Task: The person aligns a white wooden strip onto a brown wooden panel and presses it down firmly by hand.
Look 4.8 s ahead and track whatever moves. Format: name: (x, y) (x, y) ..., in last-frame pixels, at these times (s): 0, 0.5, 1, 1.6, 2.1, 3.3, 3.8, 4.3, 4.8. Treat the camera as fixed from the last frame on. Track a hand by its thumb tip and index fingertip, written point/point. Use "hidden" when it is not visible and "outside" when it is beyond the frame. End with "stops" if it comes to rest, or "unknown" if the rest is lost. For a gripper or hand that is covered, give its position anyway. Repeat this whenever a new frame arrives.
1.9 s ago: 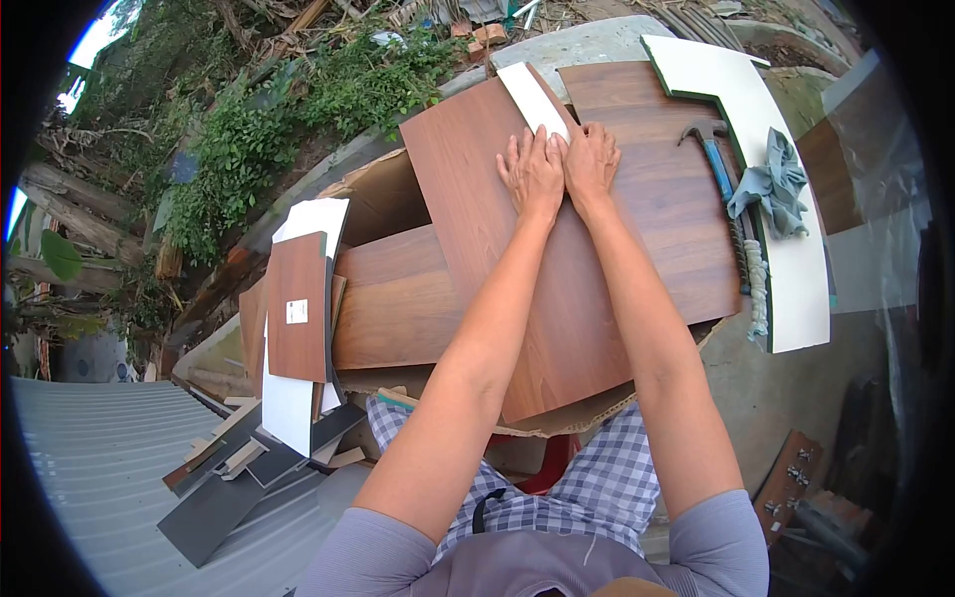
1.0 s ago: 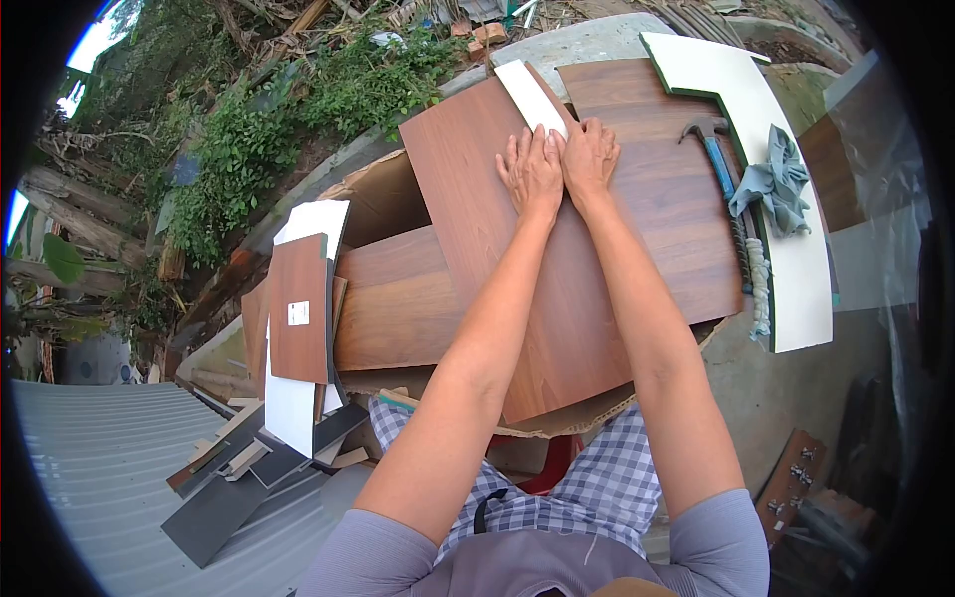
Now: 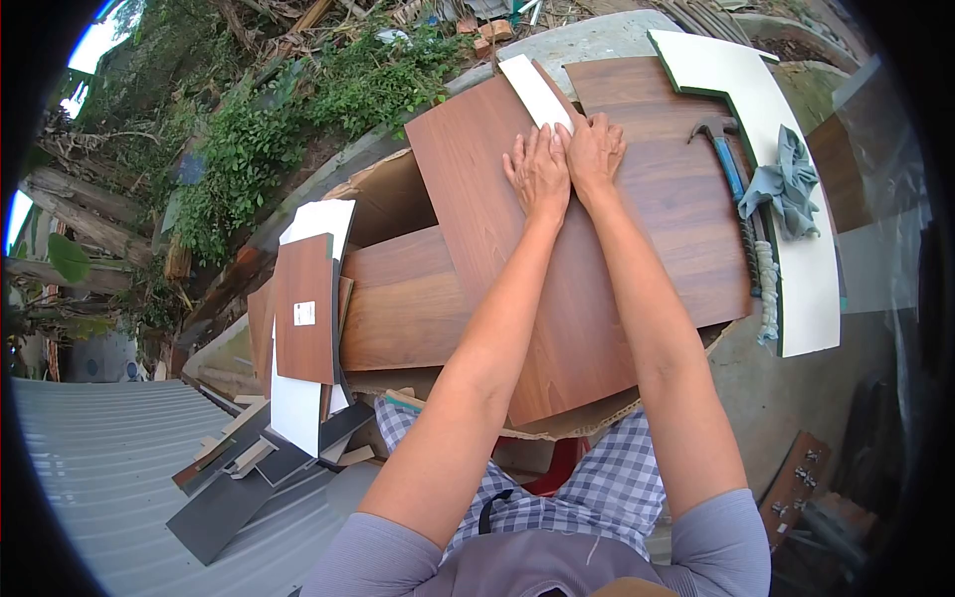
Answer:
white wooden strip: (548, 109) (546, 106) (557, 104) (633, 265) (632, 255) (579, 148) (567, 127) (556, 110) (549, 98)
right hand: (562, 128)/(572, 113) (560, 122)/(574, 117) (566, 133)/(581, 116) (655, 319)/(671, 289) (652, 292)/(665, 269) (597, 175)/(607, 161) (582, 149)/(592, 136) (571, 129)/(581, 118) (563, 116)/(573, 106)

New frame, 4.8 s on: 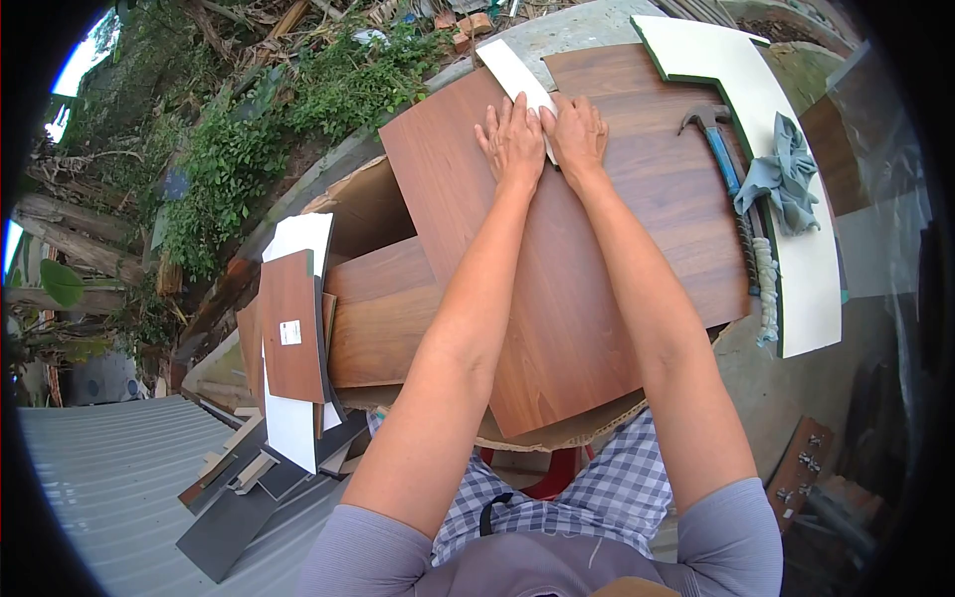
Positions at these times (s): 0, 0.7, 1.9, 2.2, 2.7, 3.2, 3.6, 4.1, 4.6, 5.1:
white wooden strip: (527, 94) (558, 197) (562, 249) (554, 226) (548, 204) (541, 193) (536, 180) (528, 158) (521, 142) (517, 137)
left hand: (531, 113)/(520, 93) (579, 250)/(554, 213) (575, 297)/(557, 261) unknown
right hand: (543, 112)/(553, 100) (591, 246)/(605, 216) (589, 288)/(603, 270) (579, 267)/(594, 251) (574, 245)/(587, 231) unknown

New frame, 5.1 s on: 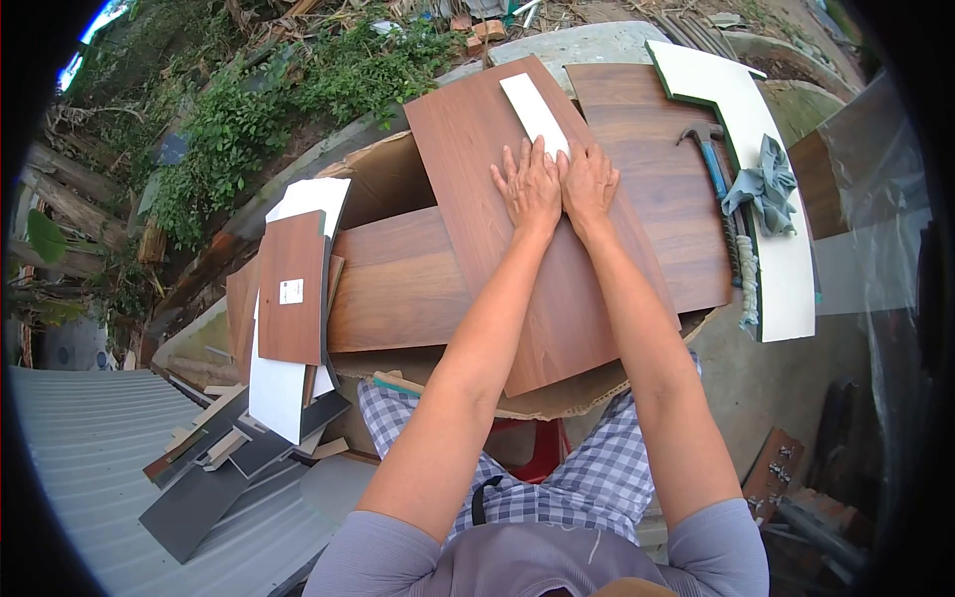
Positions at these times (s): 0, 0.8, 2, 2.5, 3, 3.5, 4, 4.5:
white wooden strip: (543, 127) (539, 122) (533, 94) (531, 95) (524, 281) (510, 279) (491, 220) (473, 170)
left hand: (547, 158)/(537, 137) (546, 155)/(529, 135) (539, 117)/(523, 120) (533, 112)/(518, 116) (535, 331)/(508, 310) (535, 327)/(501, 304) (515, 260)/(479, 243) (496, 205)/(464, 193)
right hand: (561, 156)/(572, 148) (557, 148)/(569, 145) (545, 113)/(556, 109) (540, 108)/(552, 103) (546, 320)/(557, 294) (540, 322)/(551, 296) (520, 258)/(528, 236) (501, 204)/(511, 186)

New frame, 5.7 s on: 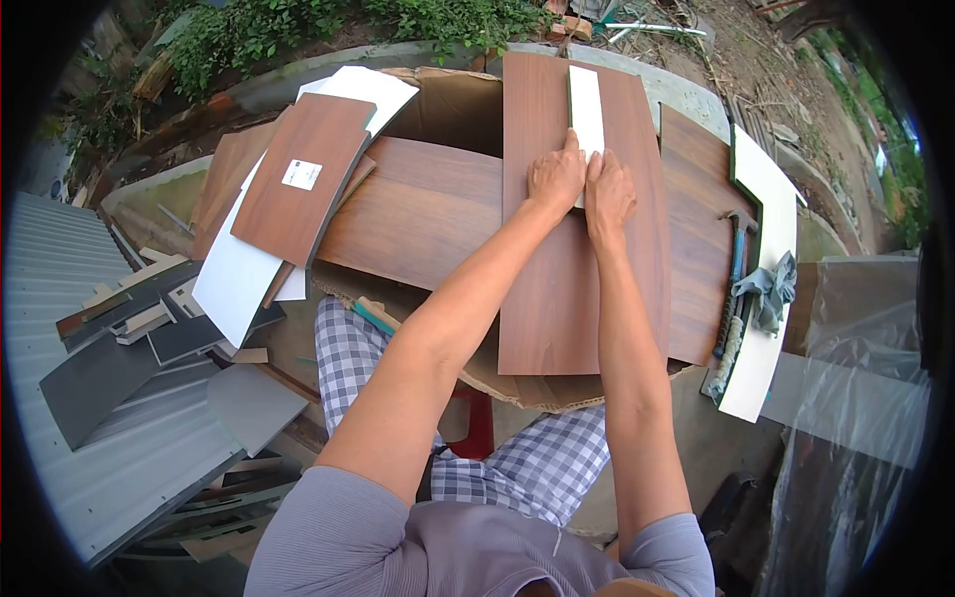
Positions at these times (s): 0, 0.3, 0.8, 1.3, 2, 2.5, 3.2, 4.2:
white wooden strip: (588, 130) (568, 241) (533, 276) (529, 218) (531, 140) (534, 106) (539, 121) (562, 269)
left hand: (583, 156)/(565, 130) (560, 287)/(543, 248) (527, 325)/(507, 290) (527, 266)/(505, 233) (539, 182)/(510, 155) (545, 138)/(513, 116) (536, 148)/(513, 127) (550, 317)/(541, 279)
right hand: (596, 156)/(603, 157) (580, 284)/(594, 267) (541, 328)/(558, 309) (540, 268)/(555, 252) (543, 179)/(557, 172) (546, 138)/(558, 135) (555, 146)/(564, 141) (554, 318)/(565, 292)

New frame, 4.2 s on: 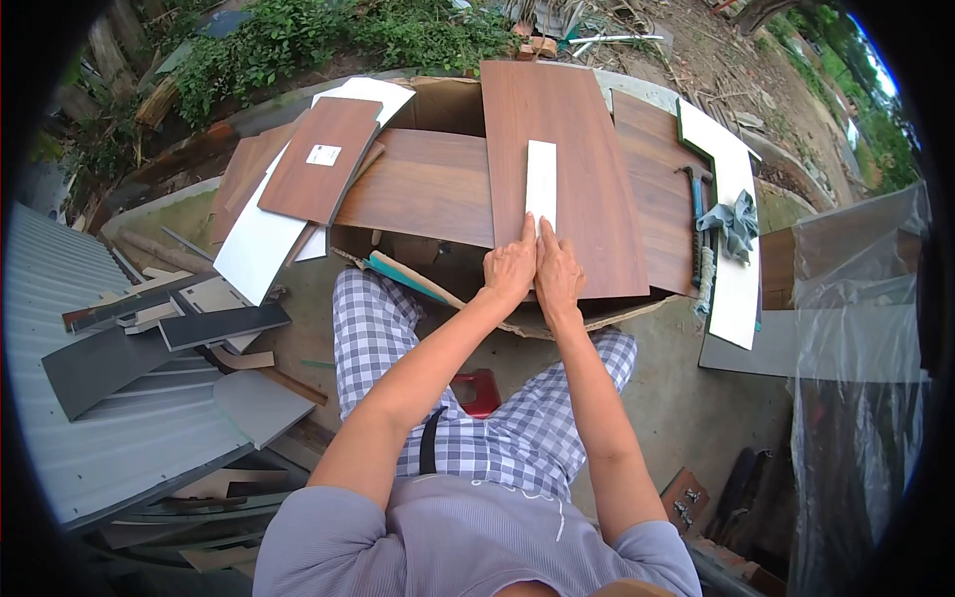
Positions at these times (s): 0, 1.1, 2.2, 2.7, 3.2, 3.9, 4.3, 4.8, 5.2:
white wooden strip: (540, 203) (522, 118) (527, 89) (565, 211) (558, 178) (547, 117) (544, 101) (548, 104) (580, 185)
left hand: (536, 244)/(525, 215) (524, 148)/(511, 131) (528, 110)/(513, 96) (569, 254)/(553, 226) (561, 213)/(544, 188) (551, 141)/(532, 121) (547, 123)/(531, 104) (549, 125)/(538, 109) (581, 221)/(571, 195)
right hand: (540, 244)/(546, 222) (529, 147)/(529, 133) (534, 108)/(534, 97) (577, 249)/(576, 227) (567, 210)/(568, 192) (552, 141)/(555, 127) (552, 122)/(553, 109) (557, 125)/(566, 121) (592, 215)/(601, 205)

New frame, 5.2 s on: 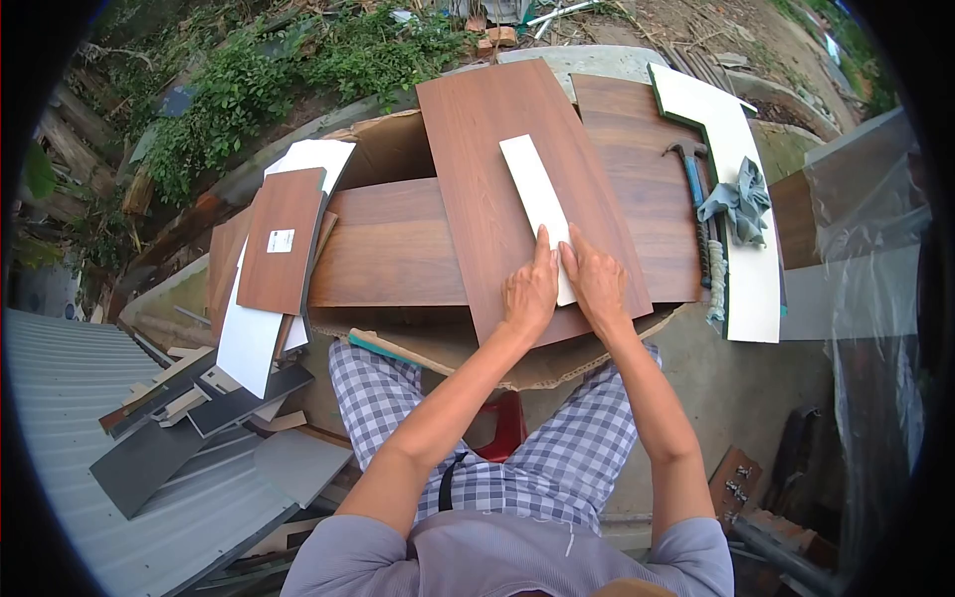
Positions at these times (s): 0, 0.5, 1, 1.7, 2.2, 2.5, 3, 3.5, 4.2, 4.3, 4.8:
white wooden strip: (545, 213) (555, 211) (535, 155) (521, 111) (547, 160) (579, 227) (569, 187) (556, 141) (548, 112) (548, 112) (580, 194)
left hand: (554, 257)/(537, 228) (563, 258)/(550, 224) (545, 190)/(529, 164) (528, 134)/(515, 119) (554, 194)/(543, 173) (589, 271)/(584, 243) (576, 227)/(571, 201) (563, 170)/(558, 150) (555, 133)/(549, 119) (554, 133)/(548, 119) (593, 233)/(584, 207)
right hand: (565, 248)/(575, 230) (571, 249)/(570, 226) (550, 186)/(549, 166) (534, 128)/(536, 117) (568, 184)/(574, 181) (603, 261)/(607, 249) (589, 215)/(595, 211) (573, 161)/(579, 162) (563, 127)/(567, 131) (564, 127)/(568, 133) (603, 217)/(609, 220)

